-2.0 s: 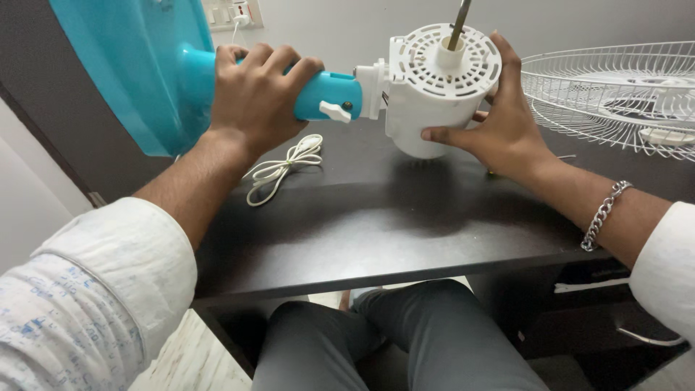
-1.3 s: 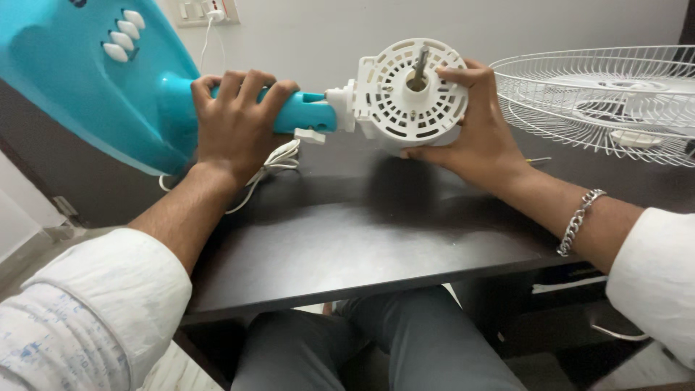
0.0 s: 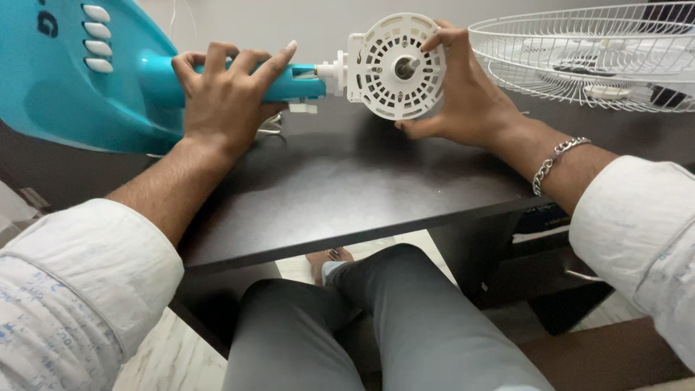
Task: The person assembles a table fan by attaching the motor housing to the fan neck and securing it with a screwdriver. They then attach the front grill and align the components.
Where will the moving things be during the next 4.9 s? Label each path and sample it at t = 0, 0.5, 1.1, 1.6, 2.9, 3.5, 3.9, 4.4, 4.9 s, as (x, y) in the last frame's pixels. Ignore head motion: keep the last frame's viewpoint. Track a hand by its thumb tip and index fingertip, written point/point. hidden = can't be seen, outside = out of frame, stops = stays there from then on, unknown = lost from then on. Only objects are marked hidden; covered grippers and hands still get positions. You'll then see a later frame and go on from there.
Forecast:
left hand: (282, 110)/(289, 53) (281, 108)/(292, 60) (284, 106)/(280, 70) (281, 106)/(280, 67) (281, 111)/(280, 73) (282, 113)/(280, 74) (281, 114)/(281, 77) (284, 113)/(280, 76) (282, 117)/(280, 43)
right hand: (401, 125)/(426, 46) (397, 137)/(397, 30) (398, 138)/(397, 38) (392, 134)/(406, 40) (393, 134)/(408, 45) (394, 133)/(410, 46) (393, 133)/(411, 43) (394, 133)/(409, 46) (397, 128)/(426, 11)

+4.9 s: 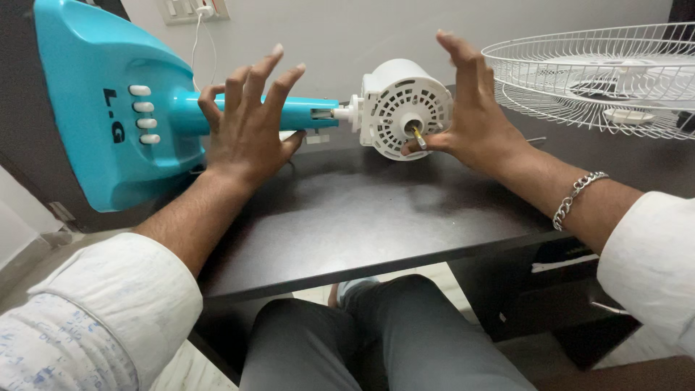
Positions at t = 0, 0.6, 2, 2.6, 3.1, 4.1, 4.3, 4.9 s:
teal table fan body with white motor housing: (252, 113) (254, 111) (247, 114) (249, 96) (245, 96) (270, 95) stops
white wire rear grille with perforated hub: (614, 63) (614, 63) (614, 63) (614, 63) (614, 63) (614, 63) (628, 44) outside
left hand: (297, 140)/(296, 72) (299, 115)/(291, 87) (294, 139)/(282, 100) (301, 120)/(284, 83) (280, 123)/(280, 73) (516, 47)/(496, 69) (529, 44)/(501, 67) (460, 31)/(456, 43)
right hand: (409, 151)/(437, 41) (408, 165)/(432, 53) (409, 150)/(413, 71) (407, 124)/(390, 59) (409, 132)/(405, 43) (694, 96)/outside outside (689, 80)/outside

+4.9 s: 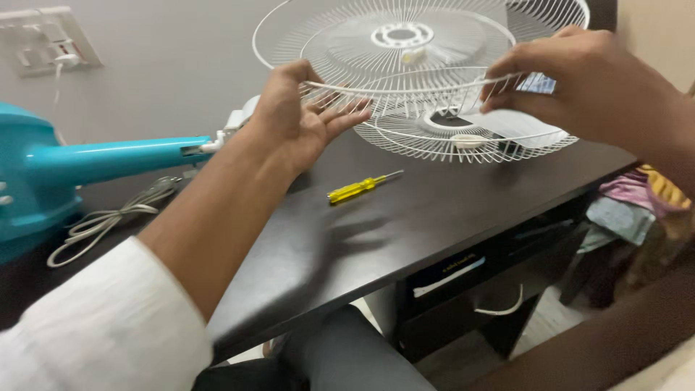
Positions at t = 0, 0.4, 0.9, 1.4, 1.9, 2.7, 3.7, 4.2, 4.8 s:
white wire rear grille with perforated hub: (402, 36) (301, 72) (214, 133) (230, 119) (224, 116) (235, 108) (221, 109) (224, 117) (225, 118)
small white plastic oscillation knob: (412, 58) (412, 58) (274, 177) (440, 66) (436, 108) (429, 170) hidden hidden hidden
translucent white fan blade: (516, 122) (516, 122) (516, 122) (516, 122) (516, 122) (516, 122) (516, 122) (511, 105) (504, 28)
left hand: (318, 74)/(326, 81) (199, 130)/(221, 122) (133, 248)/(125, 205) (155, 269)/(135, 204) (144, 256)/(127, 203) (139, 252)/(131, 200) (114, 262)/(109, 208) (121, 255)/(115, 205) (130, 250)/(119, 203)
right hand: (494, 109)/(493, 80) (393, 94)/(371, 54) (286, 191)/(270, 169) (438, 68)/(428, 78) (455, 141)/(443, 146) (399, 145)/(395, 165) (447, 107)/(436, 134) (479, 119)/(522, 99) (478, 76)/(500, 66)

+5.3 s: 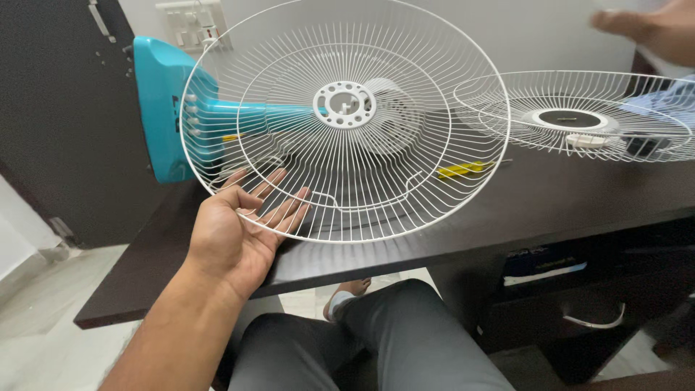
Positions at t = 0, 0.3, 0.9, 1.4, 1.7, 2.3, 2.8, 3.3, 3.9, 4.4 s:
teal table fan body with white motor housing: (266, 117) (266, 117) (266, 117) (266, 117) (266, 117) (266, 117) (266, 117) (271, 119) (267, 121) (280, 102)
white wire rear grille with perforated hub: (344, 104) (344, 102) (349, 93) (480, 16) (530, 16) (570, 89) (569, 92) (576, 101) stops
small white plastic oscillation knob: hidden hidden hidden hidden hidden hidden hidden (573, 109) (450, 116) (450, 125)
translucent white fan blade: (636, 37) (638, 41) (618, 111) (649, 125) stops
left hand: (253, 198)/(239, 169) (249, 198)/(239, 164) (245, 188)/(245, 157) (354, 58)/(368, 68) (375, 11)/(372, 46) (283, 125)/(283, 141) (302, 120)/(286, 140) (294, 110)/(297, 136) (290, 106)/(295, 115) (281, 97)/(301, 105)
right hand: (589, 37)/(625, 54) (612, 75)/(638, 90) (601, 80)/(608, 94) (677, 42)/(637, 71) outside (694, 103)/(687, 104) (689, 105)/(684, 103) (579, 120)/(562, 112) (448, 113)/(439, 113) (447, 125)/(440, 121)

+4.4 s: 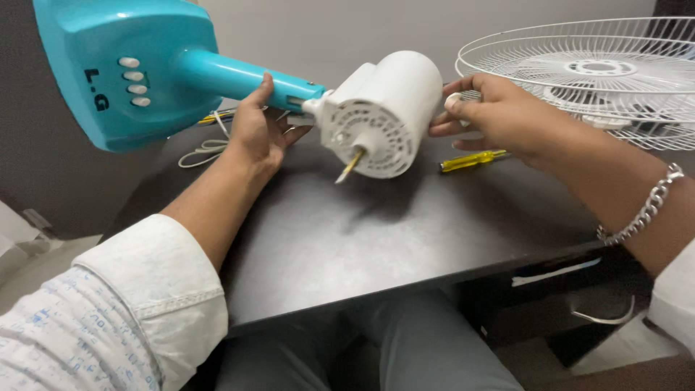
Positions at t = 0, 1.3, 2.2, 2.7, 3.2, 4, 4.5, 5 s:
teal table fan body with white motor housing: (248, 80) (246, 108) hidden hidden (176, 67) (178, 103) (213, 103) (219, 97)
small white plastic oscillation knob: (455, 102) (435, 142) (390, 110) (409, 115) (416, 131) (353, 158) (334, 156) (314, 161)
left hand: (264, 75)/(288, 83) (238, 101)/(280, 123) (245, 67)/(257, 92) (207, 49)/(259, 64) (238, 73)/(261, 90) (245, 87)/(292, 112) (245, 91)/(295, 112) (238, 87)/(290, 108)
right hand: (451, 102)/(443, 98) (431, 139)/(432, 137) (336, 190)/(377, 96) (359, 113)/(393, 103) (376, 128)/(406, 131) (345, 171)/(347, 161) (346, 175)/(338, 146) (329, 182)/(324, 154)

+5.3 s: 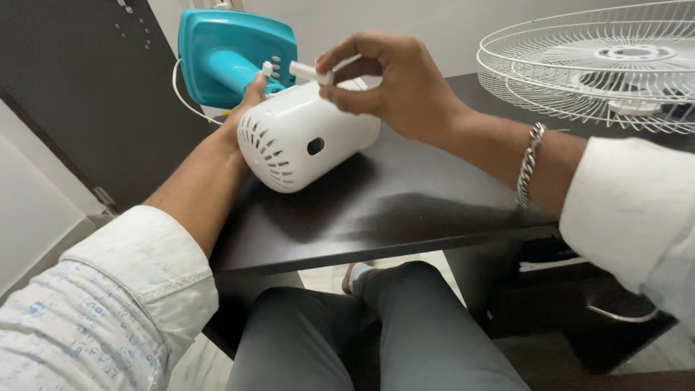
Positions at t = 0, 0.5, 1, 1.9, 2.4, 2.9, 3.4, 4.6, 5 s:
teal table fan body with white motor housing: (244, 77) (224, 81) (215, 76) (214, 78) (247, 85) (249, 85) (247, 86) (237, 84) (240, 86)
small white plastic oscillation knob: (311, 73) (316, 125) (319, 128) (325, 124) (352, 152) (358, 151) (357, 153) (351, 155) (352, 157)
left hand: (261, 71)/(305, 91) (233, 80)/(284, 92) (214, 43)/(273, 48) (225, 65)/(287, 65) (265, 86)/(323, 93) (268, 86)/(323, 96) (269, 87)/(324, 99) (264, 87)/(311, 95) (266, 86)/(310, 96)
right hand: (325, 94)/(325, 70) (329, 137)/(329, 122) (330, 137)/(333, 122) (335, 132)/(333, 122) (350, 154)/(349, 145) (356, 156)/(357, 150) (359, 168)/(361, 155) (356, 169)/(354, 158) (356, 168)/(354, 158)

